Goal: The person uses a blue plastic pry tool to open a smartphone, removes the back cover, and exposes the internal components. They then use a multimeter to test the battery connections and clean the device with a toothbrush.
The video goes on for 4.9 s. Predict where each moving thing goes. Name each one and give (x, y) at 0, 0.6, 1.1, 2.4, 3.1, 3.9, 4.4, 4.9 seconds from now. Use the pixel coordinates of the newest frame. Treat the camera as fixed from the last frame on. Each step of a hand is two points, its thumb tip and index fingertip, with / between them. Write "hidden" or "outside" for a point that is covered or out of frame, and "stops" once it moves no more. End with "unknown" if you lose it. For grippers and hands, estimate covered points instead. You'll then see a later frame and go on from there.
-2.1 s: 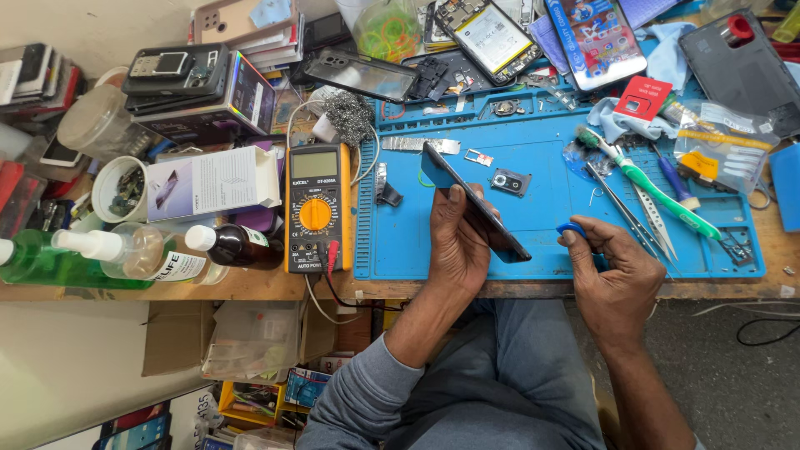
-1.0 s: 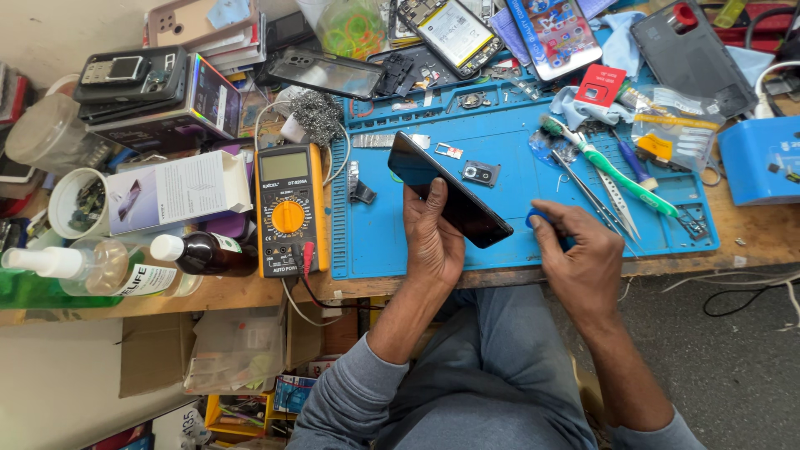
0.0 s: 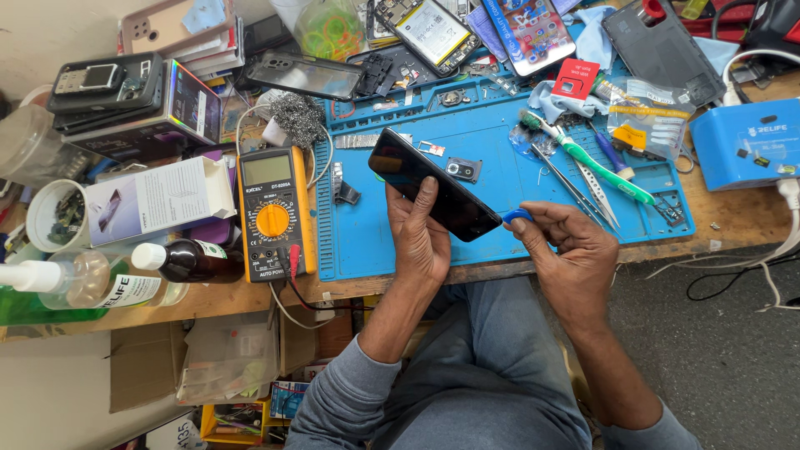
blue plastic pry pick: (515, 217) (514, 218) (514, 217) (495, 195) (493, 192) (479, 171) (475, 180) (481, 169)
left hand: (431, 187)/(412, 162) (434, 186)/(409, 159) (438, 183)/(409, 154) (446, 186)/(416, 157) (450, 188)/(417, 157) (458, 183)/(426, 155) (456, 185)/(426, 155) (451, 185)/(433, 158)
right hand: (516, 221)/(525, 204) (512, 222)/(521, 212) (512, 222)/(519, 214) (494, 203)/(502, 186) (491, 198)/(502, 184) (479, 178)/(490, 168) (479, 187)/(490, 179) (481, 175)/(491, 159)

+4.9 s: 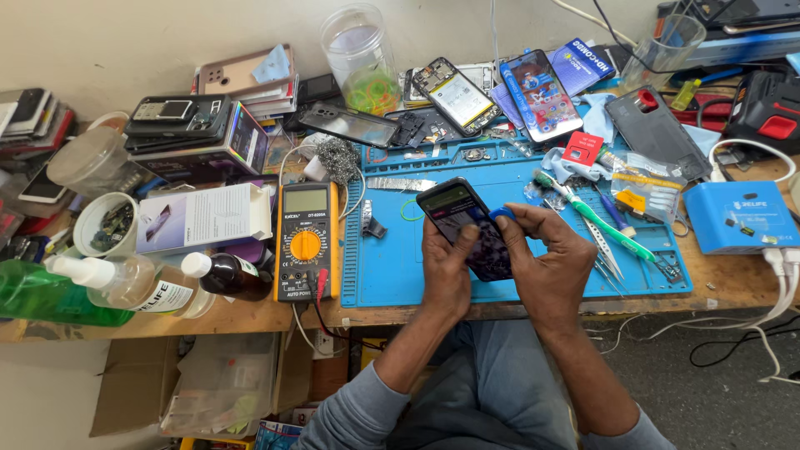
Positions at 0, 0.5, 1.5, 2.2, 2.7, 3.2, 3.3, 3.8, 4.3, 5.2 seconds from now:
black smartphone without back cover: (470, 230) (464, 232) (482, 242) (493, 242) (508, 244) (514, 245) (514, 245) (509, 242) (516, 242) (508, 245)
blue plastic pry pick: (501, 215) (495, 217) (529, 229) (538, 230) (548, 227) (547, 229) (542, 229) (529, 221) (539, 219) (491, 220)
left hand: (472, 227)/(456, 203) (454, 205)/(446, 200) (496, 231)/(479, 218) (509, 235)/(492, 222) (528, 235)/(508, 222) (534, 245)/(517, 225) (532, 245)/(517, 223) (522, 237)/(517, 221) (527, 238)/(522, 221) (535, 236)/(526, 219)
right hand: (501, 220)/(510, 207) (496, 224)/(509, 216) (524, 234)/(543, 232) (535, 231)/(554, 231) (554, 233)/(559, 221) (561, 241)/(564, 219) (554, 236)/(552, 215) (539, 227)/(534, 209) (550, 223)/(548, 205) (517, 225)/(504, 216)

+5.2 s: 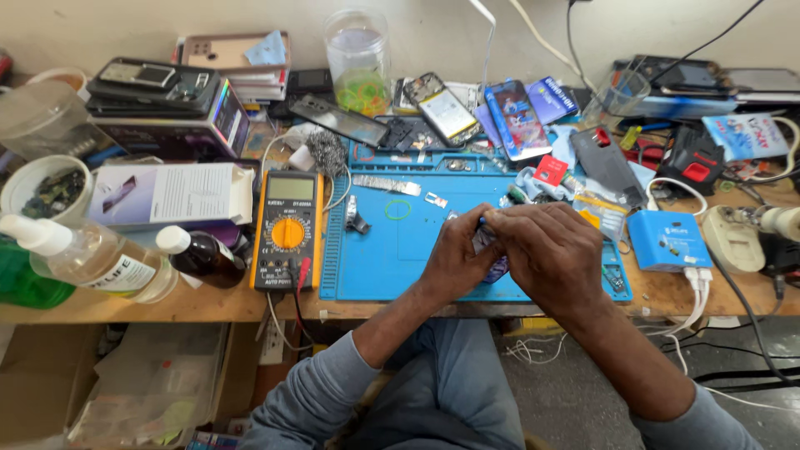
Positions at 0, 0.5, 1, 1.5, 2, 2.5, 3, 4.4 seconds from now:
black smartphone without back cover: (489, 247) (452, 249) (446, 255) (449, 255) (461, 259) (461, 260) (465, 259) (446, 257)
blue plastic pry pick: (482, 220) (526, 253) (520, 257) (512, 250) (511, 253) (486, 253) (464, 248) hidden
left hand: (513, 241)/(506, 225) (492, 259)/(500, 248) (486, 267)/(488, 255) (487, 267)/(490, 254) (465, 262)/(470, 248) (468, 265)/(472, 250) (464, 268)/(462, 243) (438, 259)/(436, 248)
right hand: (504, 227)/(496, 217) (524, 255)/(533, 254) (517, 262)/(526, 257) (515, 256)/(518, 247) (515, 260)/(515, 247) (501, 259)/(497, 251) (480, 259)/(476, 251) (458, 253)/(452, 248)

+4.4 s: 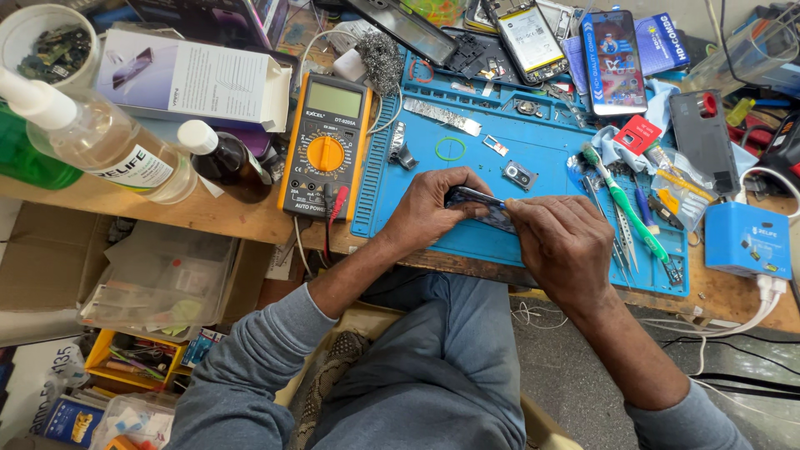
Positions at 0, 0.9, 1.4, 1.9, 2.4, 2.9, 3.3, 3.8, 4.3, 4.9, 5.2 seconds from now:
black smartphone without back cover: (496, 212) (485, 205) (481, 204) (512, 216) (516, 218) (518, 187) (511, 193) (477, 181) (466, 180) (465, 182) (472, 187)
left hand: (487, 213)/(487, 200) (488, 209)/(491, 194) (487, 209)/(490, 194) (476, 211)/(486, 185) (487, 215)/(484, 195) (504, 185)/(453, 118) (493, 201)/(487, 121) (421, 155)/(498, 131) (410, 159)/(481, 137) (410, 162)/(468, 136) (419, 163)/(477, 138)
right hand: (516, 212)/(512, 206) (495, 201)/(491, 196) (489, 199)/(485, 192) (464, 190)/(458, 188) (603, 205)/(605, 193) (550, 229)/(562, 211) (521, 258)/(543, 211) (479, 246)/(503, 199) (471, 241)/(491, 204) (466, 250)/(508, 193) (514, 194)/(522, 166)

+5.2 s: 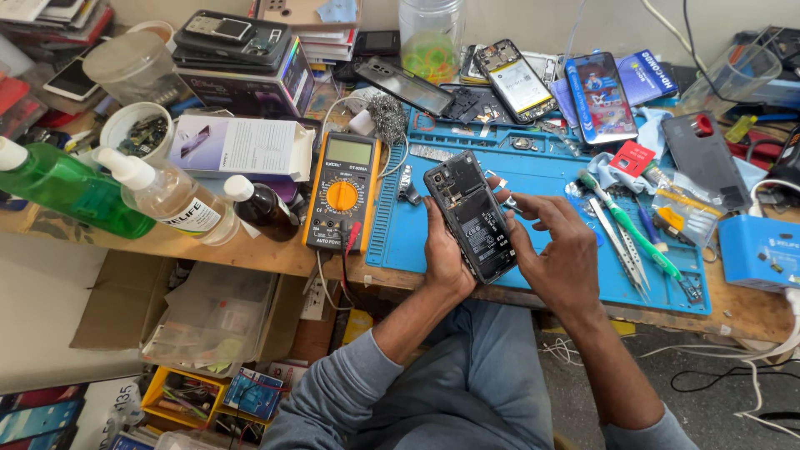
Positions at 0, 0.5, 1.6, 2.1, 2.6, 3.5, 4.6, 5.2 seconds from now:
black smartphone without back cover: (472, 216) (514, 189) (503, 215) (502, 239) (496, 244) stops
left hand: (424, 199)/(475, 173) (502, 230)/(511, 159) (521, 263)/(535, 190) (504, 271)/(525, 223) (492, 260)/(489, 211) (493, 262)/(494, 206) stops
right hand: (510, 219)/(514, 193) (542, 201)/(534, 168) (558, 237)/(557, 192) (553, 268)/(552, 241) (558, 280)/(548, 261) (554, 286)/(541, 259) (549, 269)/(534, 255) (542, 259)/(541, 266)

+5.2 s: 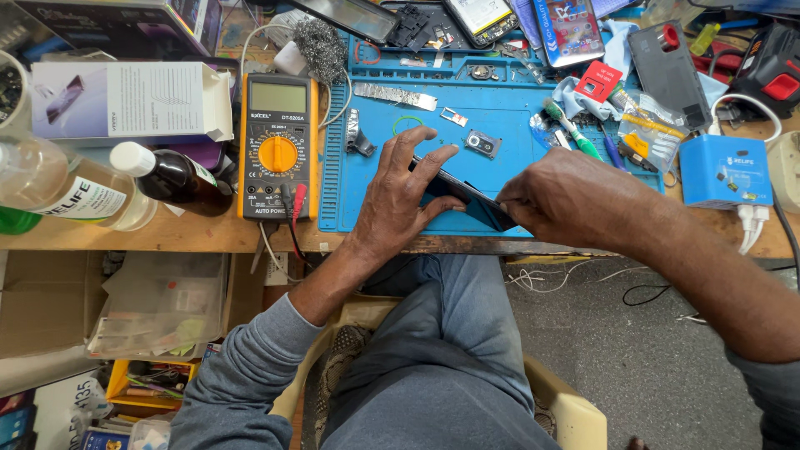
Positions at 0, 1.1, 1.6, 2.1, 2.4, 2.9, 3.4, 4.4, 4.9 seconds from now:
black smartphone without back cover: (461, 195) (414, 177) (409, 182) (403, 187) (443, 186) (457, 192) (464, 197) (479, 202) (477, 201)
blue plastic pry pick: (558, 173) (558, 173) (558, 173) (558, 173) (558, 173) hidden hidden hidden (548, 190)
left hand: (461, 210)/(456, 149) (434, 186)/(429, 131) unknown
right hand: (511, 205)/(509, 212) (441, 195)/(438, 175) (430, 157)/(422, 133) (418, 190)/(420, 177) (483, 206)/(486, 199) (491, 197)/(504, 200) (507, 195)/(500, 189) (572, 175)/(570, 164) (552, 208)/(559, 186)

